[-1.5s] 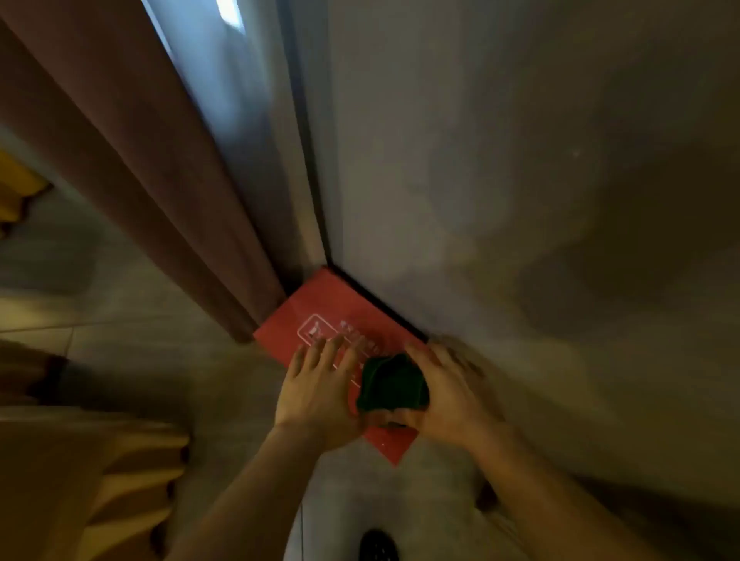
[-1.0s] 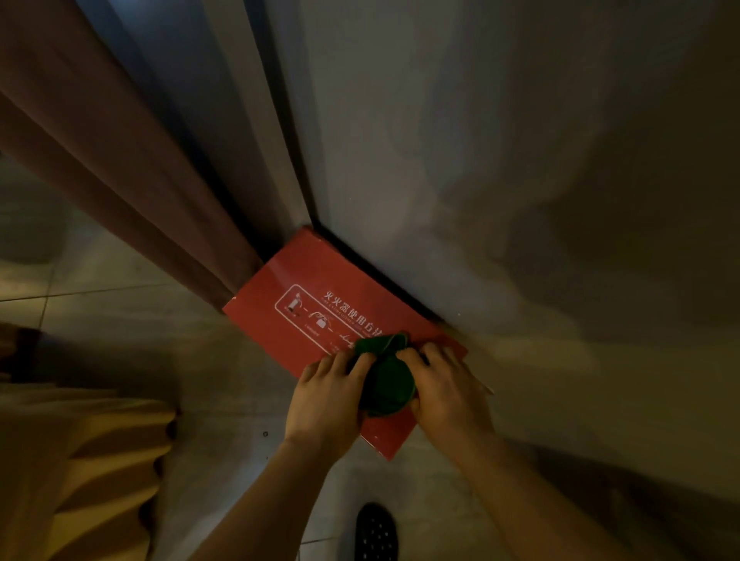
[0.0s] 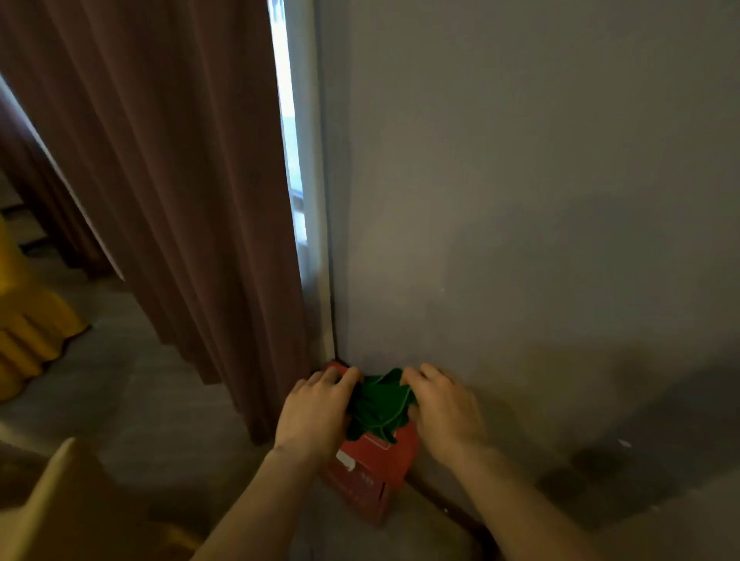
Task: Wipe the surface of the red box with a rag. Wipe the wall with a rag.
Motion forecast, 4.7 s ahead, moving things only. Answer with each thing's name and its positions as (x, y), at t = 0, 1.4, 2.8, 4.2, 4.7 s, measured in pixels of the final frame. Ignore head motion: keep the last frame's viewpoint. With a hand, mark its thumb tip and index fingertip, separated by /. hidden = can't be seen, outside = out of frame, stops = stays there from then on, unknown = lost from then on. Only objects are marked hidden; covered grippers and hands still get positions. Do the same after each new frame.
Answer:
green rag: (379, 405) hidden outside outside outside

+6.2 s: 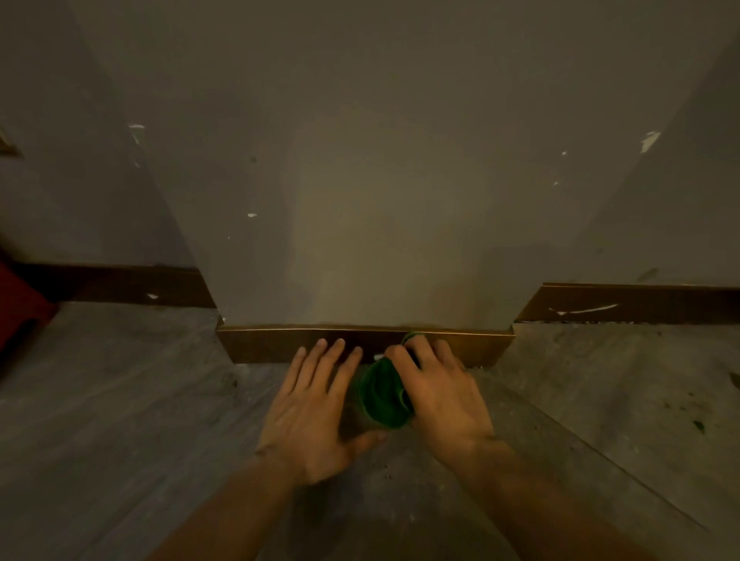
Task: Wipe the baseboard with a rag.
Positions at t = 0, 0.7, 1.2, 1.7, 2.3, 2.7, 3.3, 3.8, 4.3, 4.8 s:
green rag: (386, 391) (380, 379) (363, 386) (361, 370) (399, 368) (427, 368) (475, 368) (454, 390) (421, 402) (406, 433)
left hand: (388, 431)/(358, 345) (393, 455)/(343, 380) (390, 451)/(336, 385) (389, 454)/(337, 386) (391, 455)/(337, 384) (391, 453)/(337, 381) (389, 454)/(337, 380) (396, 445)/(353, 368) (403, 432)/(379, 354) (385, 431)/(396, 400)
right hand: (407, 407)/(389, 350) (405, 411)/(379, 376) (366, 428)/(361, 375) (373, 383)/(359, 364) (411, 384)/(398, 367) (448, 394)/(428, 372) (486, 402)/(466, 371) (458, 413)/(443, 364) (426, 395)/(432, 353) (409, 442)/(413, 396)

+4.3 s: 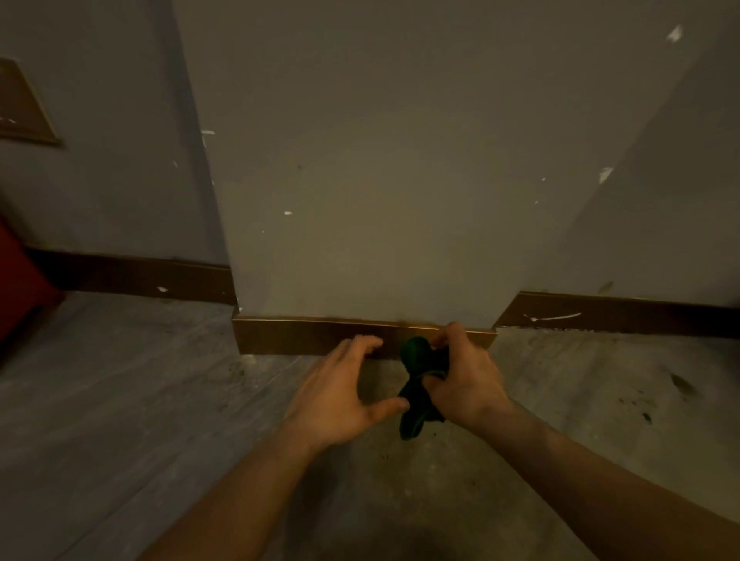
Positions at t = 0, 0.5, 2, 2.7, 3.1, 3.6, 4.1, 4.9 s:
green rag: (422, 382) (412, 404) (583, 329) (594, 337) (585, 339) (589, 339) (568, 329) (554, 321)
left hand: (409, 404)/(386, 340) (392, 405)/(403, 377) (552, 329)/(559, 298) (584, 345)/(583, 322) (586, 347)/(583, 336) (596, 365)/(538, 321) (578, 382)/(534, 340) (576, 383)/(537, 340)
right hand: (426, 377)/(432, 339) (415, 409)/(419, 372) (623, 335)/(607, 316) (605, 349)/(610, 329) (581, 370)/(579, 318) (586, 354)/(587, 305) (582, 352)/(566, 321) (557, 326)/(542, 315)

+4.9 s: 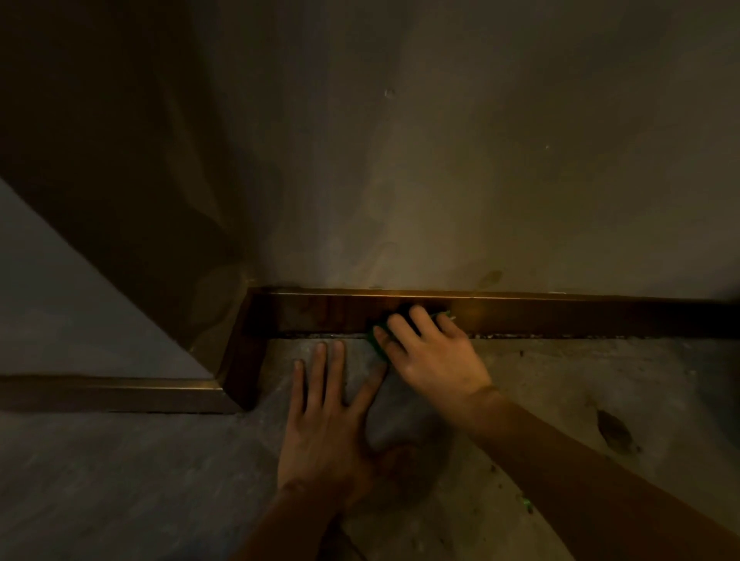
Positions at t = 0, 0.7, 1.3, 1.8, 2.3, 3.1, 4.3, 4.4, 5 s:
green rag: (401, 333) (488, 334) (496, 363) (437, 372) (384, 394) (292, 401) hidden hidden outside
left hand: (412, 444)/(378, 361) (412, 445)/(381, 360) (421, 444)/(384, 353) (456, 431)/(429, 322) (366, 428)/(358, 365) (256, 469)/(252, 386) unknown
right hand: (401, 343)/(387, 321) (510, 372)/(489, 328) (504, 365)/(513, 331) (449, 347)/(465, 318) (377, 458)/(421, 376) (281, 450)/(320, 320) unknown

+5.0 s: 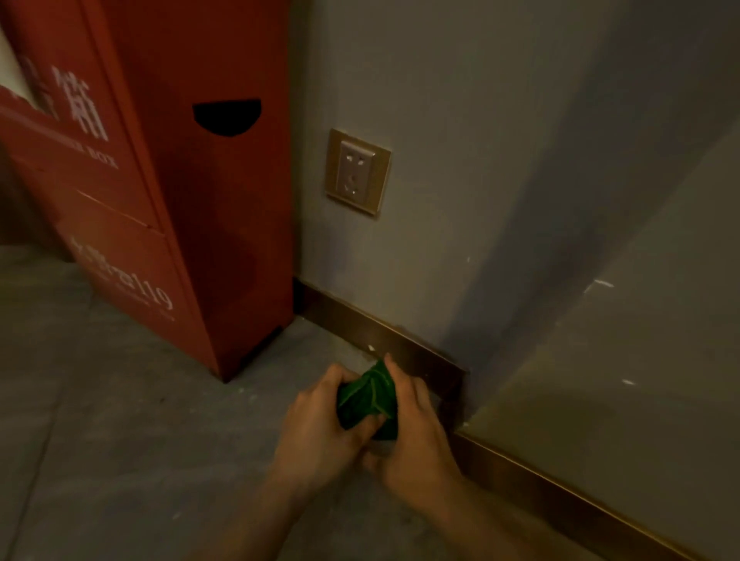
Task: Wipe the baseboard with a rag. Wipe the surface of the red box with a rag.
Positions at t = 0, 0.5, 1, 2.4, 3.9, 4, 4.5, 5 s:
green rag: (370, 400) (381, 390) (356, 361) (424, 364) (332, 537) (340, 551) outside hidden
left hand: (380, 421)/(366, 398) (366, 432)/(335, 362) (365, 440)/(338, 381) (366, 442)/(342, 382) outside/(307, 507) outside/(313, 514) outside unknown
right hand: (353, 450)/(387, 350) (376, 415)/(392, 360) (366, 389)/(350, 354) (415, 400)/(410, 388) (364, 547)/(334, 510) (376, 558)/(345, 520) outside unknown

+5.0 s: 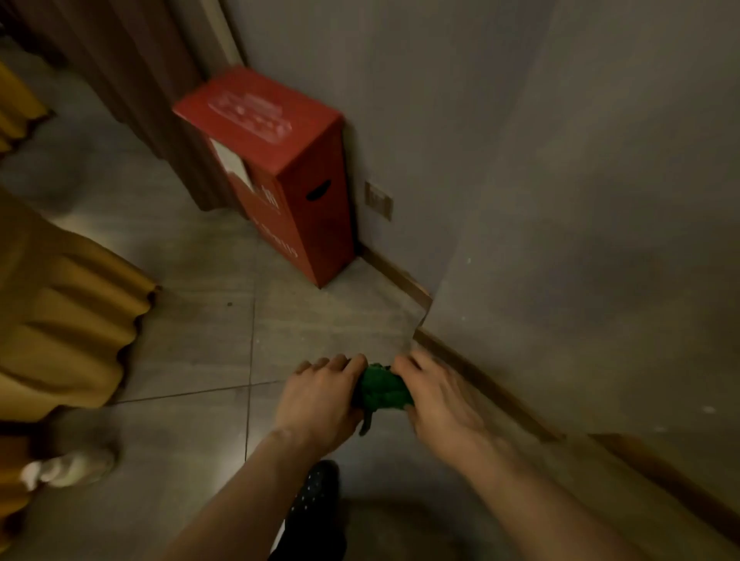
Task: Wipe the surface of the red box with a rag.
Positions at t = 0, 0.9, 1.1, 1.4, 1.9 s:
green rag: (380, 390) hidden hidden hidden outside

